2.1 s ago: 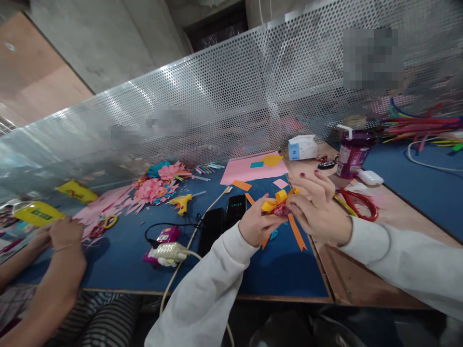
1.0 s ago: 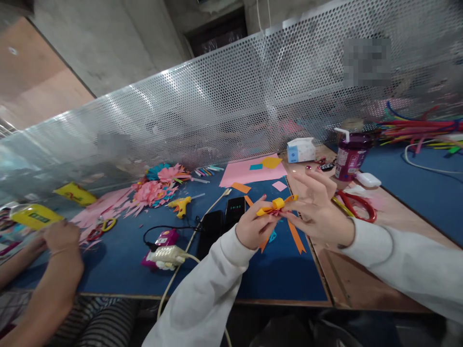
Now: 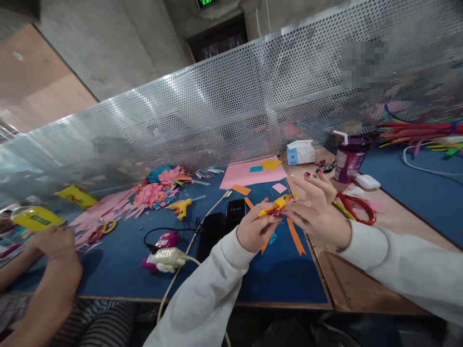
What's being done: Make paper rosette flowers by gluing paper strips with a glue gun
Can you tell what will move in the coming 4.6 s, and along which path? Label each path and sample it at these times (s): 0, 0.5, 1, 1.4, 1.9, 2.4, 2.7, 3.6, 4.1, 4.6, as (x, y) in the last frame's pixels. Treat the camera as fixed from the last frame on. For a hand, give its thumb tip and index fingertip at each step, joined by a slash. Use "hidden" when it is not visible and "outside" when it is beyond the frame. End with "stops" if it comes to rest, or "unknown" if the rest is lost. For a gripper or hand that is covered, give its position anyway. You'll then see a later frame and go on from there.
left hand: (278, 222)/(282, 221) (279, 222)/(283, 222) (280, 223)/(284, 223) (273, 220)/(274, 219) (279, 220)/(279, 216) (273, 212)/(271, 212) (269, 209)/(266, 209) stops
right hand: (285, 210)/(286, 210) (285, 208)/(285, 207) (288, 205)/(289, 209) (287, 208)/(286, 213) (288, 207)/(284, 217) (280, 214)/(279, 190) (283, 210)/(279, 180) (283, 211)/(277, 188) stops

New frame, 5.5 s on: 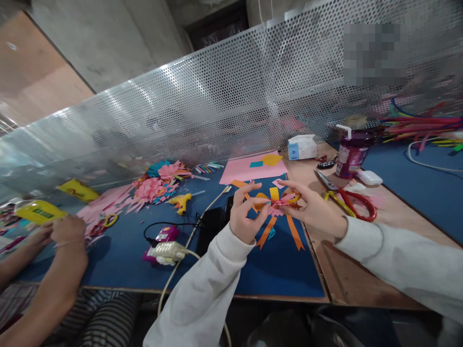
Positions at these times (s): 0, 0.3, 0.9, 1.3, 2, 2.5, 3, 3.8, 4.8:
yellow glue gun: (180, 200) (180, 200) (180, 200) (180, 200) (180, 200) (185, 174) (190, 150) (253, 172) (246, 191)
left hand: (266, 205)/(269, 203) (264, 203)/(266, 197) (262, 199)/(263, 198) (264, 201)/(263, 203) (217, 179)/(220, 185) (170, 186)/(178, 189) (161, 193)/(171, 192) (207, 183)/(208, 187) (204, 184)/(205, 189)
right hand: (282, 205)/(276, 184) (282, 206)/(276, 185) (279, 208)/(275, 188) (279, 209)/(275, 191) (255, 179)/(256, 176) unknown

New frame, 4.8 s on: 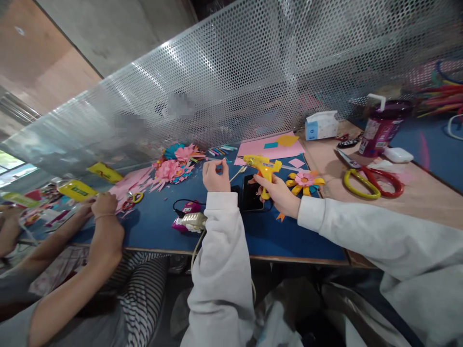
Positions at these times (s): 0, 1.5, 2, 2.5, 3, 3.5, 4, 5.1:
left hand: (224, 159)/(224, 165) (236, 161)/(235, 165) (236, 161)/(236, 166) (237, 160)/(235, 166) (236, 161)/(235, 165) (236, 161)/(234, 165) (236, 161)/(234, 165) (199, 159)/(199, 163)
right hand: (255, 177)/(257, 178) (259, 181)/(265, 186) (259, 183)/(267, 188) (259, 184)/(267, 188) (261, 183)/(267, 187) (260, 183)/(266, 189) (259, 180)/(262, 186) unknown

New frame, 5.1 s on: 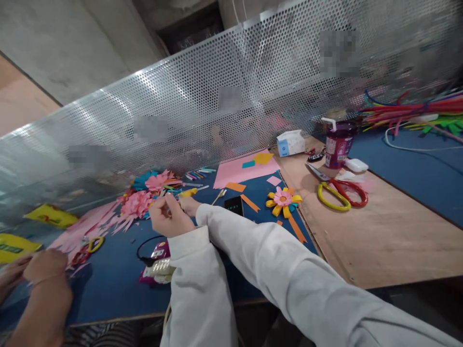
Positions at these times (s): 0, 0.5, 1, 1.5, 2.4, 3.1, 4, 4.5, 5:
yellow and pink paper rosette: (283, 200) (285, 202) (286, 205) (287, 207) (293, 208) (288, 208) (282, 203) stops
small teal paper loop: hidden hidden hidden hidden (280, 200) (276, 194) (269, 189) (271, 192) (280, 200)
left hand: (169, 195)/(170, 199) (180, 193)/(181, 196) (268, 183)/(268, 188) (270, 190)/(269, 196) (277, 203)/(276, 199) (271, 194)/(274, 193) (265, 186)/(265, 190) (269, 188)/(268, 193) (272, 199)/(276, 198)

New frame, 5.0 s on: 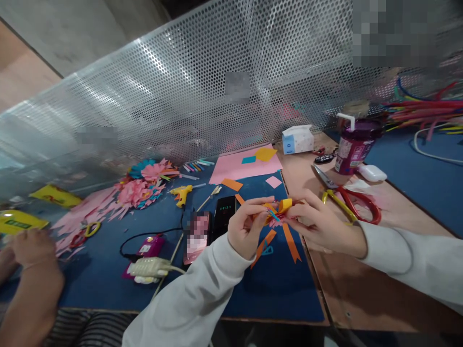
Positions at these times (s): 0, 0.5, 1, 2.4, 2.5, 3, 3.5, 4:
left hand: (264, 213)/(269, 213) (267, 221)/(272, 213) (269, 222)/(274, 214) (273, 218)/(274, 213) (272, 217)/(274, 213) (272, 216)/(274, 211) (275, 216)/(275, 208) (271, 214)/(275, 210)

